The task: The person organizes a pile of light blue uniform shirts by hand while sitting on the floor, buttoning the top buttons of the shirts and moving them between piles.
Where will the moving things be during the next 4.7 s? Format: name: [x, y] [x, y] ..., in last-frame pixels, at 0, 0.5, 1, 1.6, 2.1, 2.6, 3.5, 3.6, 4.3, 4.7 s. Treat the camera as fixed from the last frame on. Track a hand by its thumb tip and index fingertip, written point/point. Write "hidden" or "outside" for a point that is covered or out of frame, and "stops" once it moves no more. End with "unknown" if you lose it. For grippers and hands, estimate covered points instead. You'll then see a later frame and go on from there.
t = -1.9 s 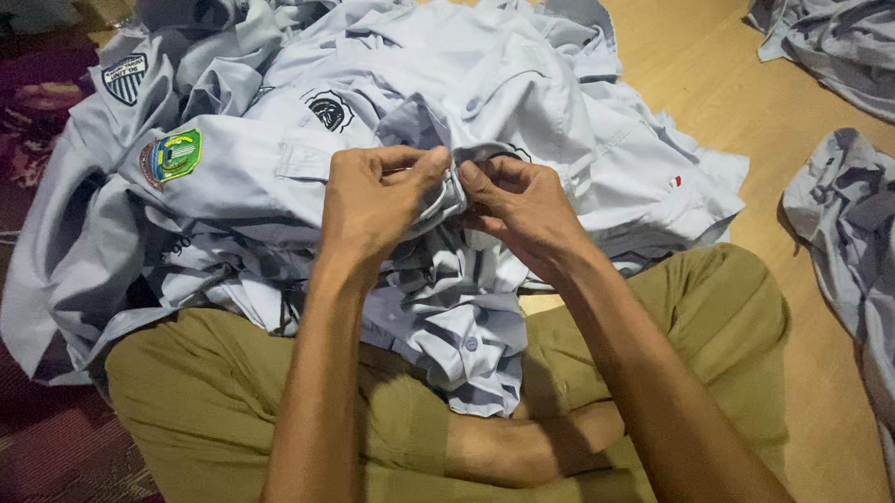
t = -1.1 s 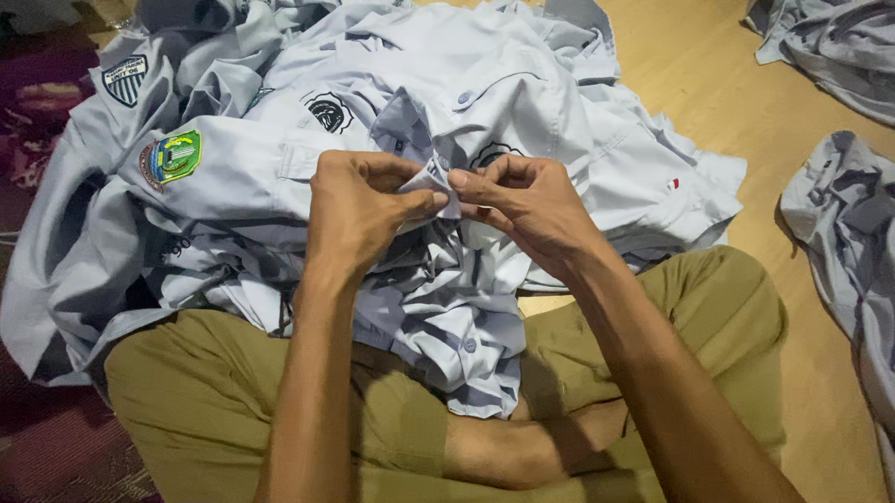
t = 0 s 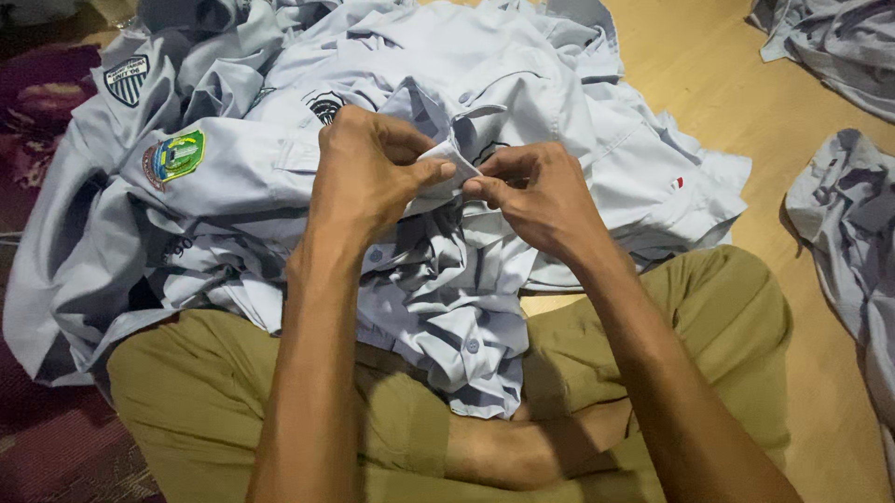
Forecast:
light blue uniform shirt with name tag: [436, 235] [438, 237] [437, 238] [434, 234] [432, 238] [406, 237] [416, 233] [417, 234] [410, 233] [408, 235]
left hand: [447, 169]/[445, 153] [451, 186]/[448, 163] [441, 185]/[443, 168] [410, 140]/[417, 143] [423, 154]/[436, 155] [390, 122]/[395, 140] [376, 177]/[359, 209] [377, 177]/[363, 208] [379, 154]/[368, 170] [375, 151]/[359, 161]
right hand: [470, 178]/[468, 180] [468, 177]/[472, 168] [448, 176]/[458, 174] [454, 178]/[459, 167] [439, 159]/[447, 163] [414, 213]/[427, 187] [458, 196]/[448, 188] [458, 195]/[451, 186] [450, 241]/[460, 215] [455, 221]/[469, 215]

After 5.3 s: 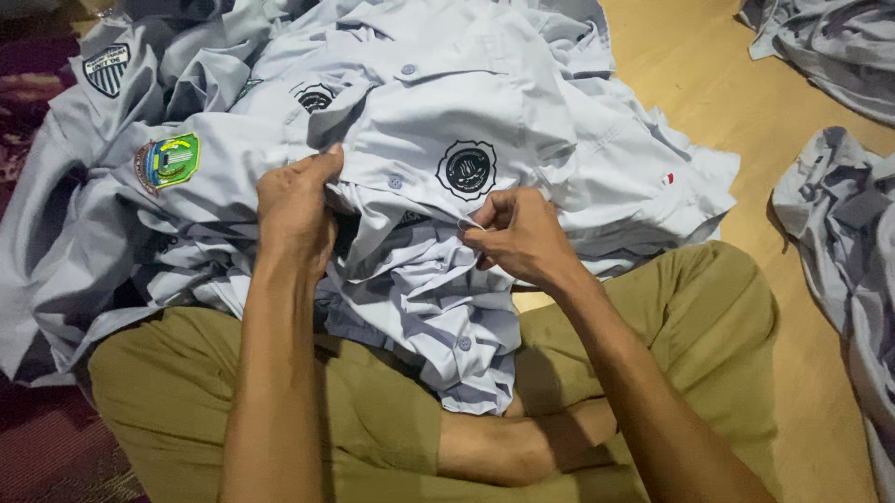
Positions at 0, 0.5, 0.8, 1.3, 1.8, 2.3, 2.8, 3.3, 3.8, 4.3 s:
light blue uniform shirt with name tag: [406, 231] [397, 229] [407, 228] [414, 231] [401, 232] [449, 240] [443, 248] [438, 247] [437, 249] [434, 243]
left hand: [350, 143]/[347, 150] [303, 143]/[305, 139] [357, 178]/[369, 158] [346, 161]/[336, 134] [305, 150]/[275, 156] [446, 144]/[397, 130] [373, 140]/[360, 110] [350, 148]/[364, 122] [408, 185]/[383, 164] [410, 159]/[397, 145]
right hand: [463, 242]/[471, 233] [444, 121]/[449, 113] [458, 113]/[400, 82] [470, 140]/[464, 142] [499, 123]/[504, 126] [485, 128]/[500, 117] [518, 135]/[507, 94] [533, 134]/[502, 106] [501, 178]/[495, 137] [489, 116]/[507, 116]

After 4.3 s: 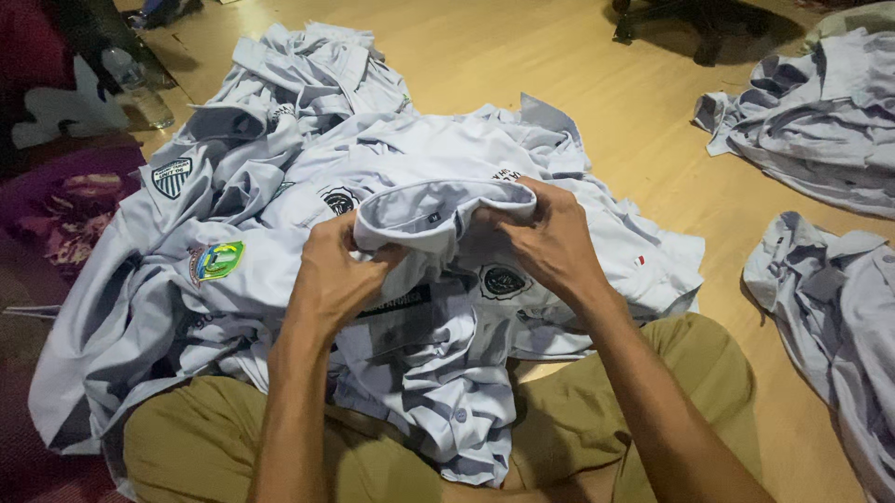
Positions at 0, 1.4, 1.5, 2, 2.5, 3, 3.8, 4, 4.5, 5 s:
light blue uniform shirt with name tag: [434, 314] [492, 293] [490, 295] [482, 289] [489, 295] [501, 291] [491, 290] [491, 289] [471, 302] [462, 285]
left hand: [415, 246]/[405, 235] [485, 175]/[458, 190] [486, 177]/[462, 192] [479, 162]/[461, 169] [525, 204]/[491, 200] [542, 185]/[546, 204] [498, 370]/[425, 340] [404, 357]/[393, 331] [346, 347]/[269, 328] [404, 376]/[393, 366]
right hand: [477, 213]/[492, 213] [557, 219]/[561, 215] [556, 219]/[564, 220] [552, 189]/[561, 196] [514, 209]/[522, 240] [522, 202]/[531, 211] [595, 192]/[607, 195] [611, 199]/[618, 193] [628, 226]/[642, 232] [623, 220]/[639, 221]

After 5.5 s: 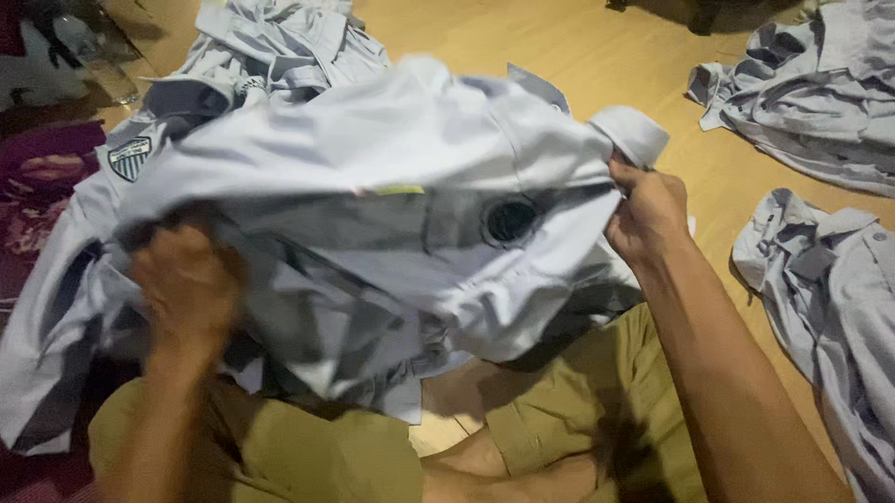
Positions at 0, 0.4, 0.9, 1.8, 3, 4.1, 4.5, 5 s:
light blue uniform shirt with name tag: [399, 217] [361, 261] [381, 256] [435, 272] [653, 293] [806, 306] [767, 337] [761, 329]
left hand: [221, 255]/[201, 255] [200, 288]/[177, 257] [187, 263]/[199, 230] [418, 247]/[404, 222] [671, 179]/[628, 192] [629, 152]/[627, 158] [660, 168]/[646, 176] [666, 157]/[673, 159]
right hand: [599, 165]/[605, 146] [553, 232]/[560, 228] [581, 202]/[591, 204] [624, 204]/[653, 209] [641, 264]/[646, 262] [873, 386]/[843, 375] outside/[840, 468] outside

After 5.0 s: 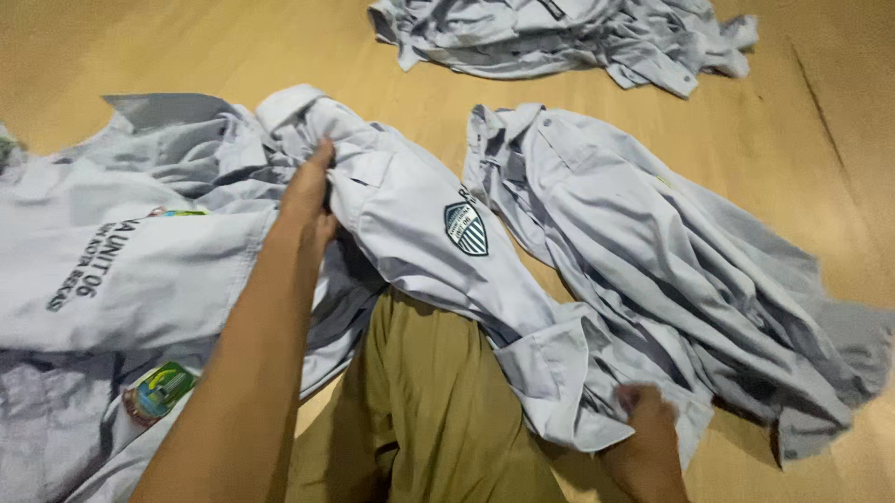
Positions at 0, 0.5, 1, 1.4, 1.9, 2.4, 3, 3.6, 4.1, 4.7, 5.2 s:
light blue uniform shirt with name tag: [475, 272] [461, 271] [594, 226] [679, 241] [684, 227] [654, 231] [326, 291] stops
light blue uniform shirt with pocket emblem: [49, 426] [49, 426] [49, 426] [49, 426] [49, 426] [49, 426] [49, 426] [49, 426] [49, 426] [49, 426] outside
left hand: [332, 139]/[347, 135] [383, 177]/[368, 178] [446, 148]/[430, 143] [529, 163]/[481, 160] [589, 196]/[568, 142] [534, 212]/[521, 165] [418, 206]/[402, 173] outside outside outside outside
right hand: [597, 430]/[621, 394] [556, 387]/[549, 305] [761, 319]/[758, 262] [758, 350]/[800, 282] [675, 292]/[761, 245] [685, 282]/[750, 234] [582, 259]/[638, 208] [266, 305]/[290, 236] [104, 376]/[91, 321] [88, 464]/[56, 451] [98, 463]/[69, 463]

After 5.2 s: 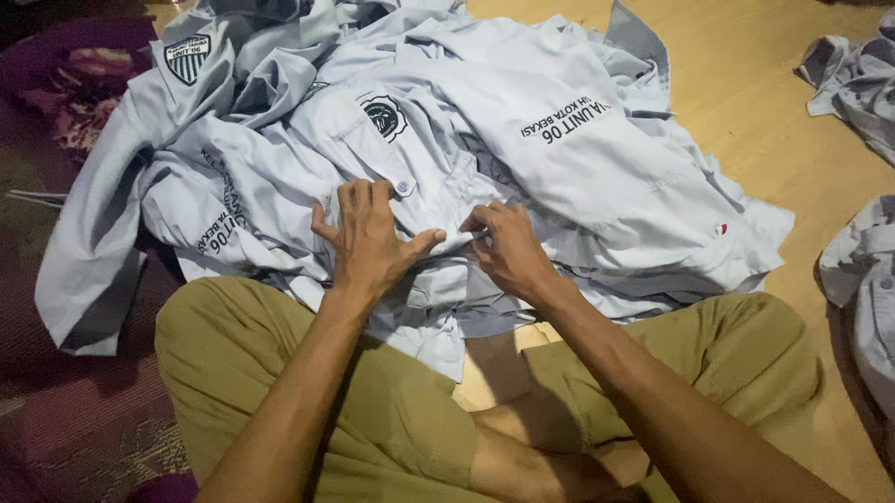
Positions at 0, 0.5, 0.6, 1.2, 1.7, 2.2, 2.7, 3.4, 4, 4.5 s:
light blue uniform shirt with pocket emblem: [329, 189] [336, 190] [338, 189] [349, 204] [336, 221] [348, 212] [363, 223] [373, 209] [385, 216] [404, 209]
left hand: [433, 238]/[392, 194] [421, 262]/[405, 207] [427, 260]/[412, 206] [416, 249]/[405, 208] [384, 289]/[405, 241] [416, 281]/[424, 229] [435, 294]/[445, 224] [261, 243]/[273, 221] [322, 277]/[323, 259] [401, 257]/[417, 231]
right hand: [476, 246]/[465, 232] [488, 241]/[476, 239] [486, 245]/[477, 243] [485, 250]/[474, 248] [476, 289]/[469, 287] [507, 256]/[500, 232] [483, 208]/[512, 185] [526, 156]/[528, 155] [572, 127]/[573, 138] [563, 176]/[567, 180]

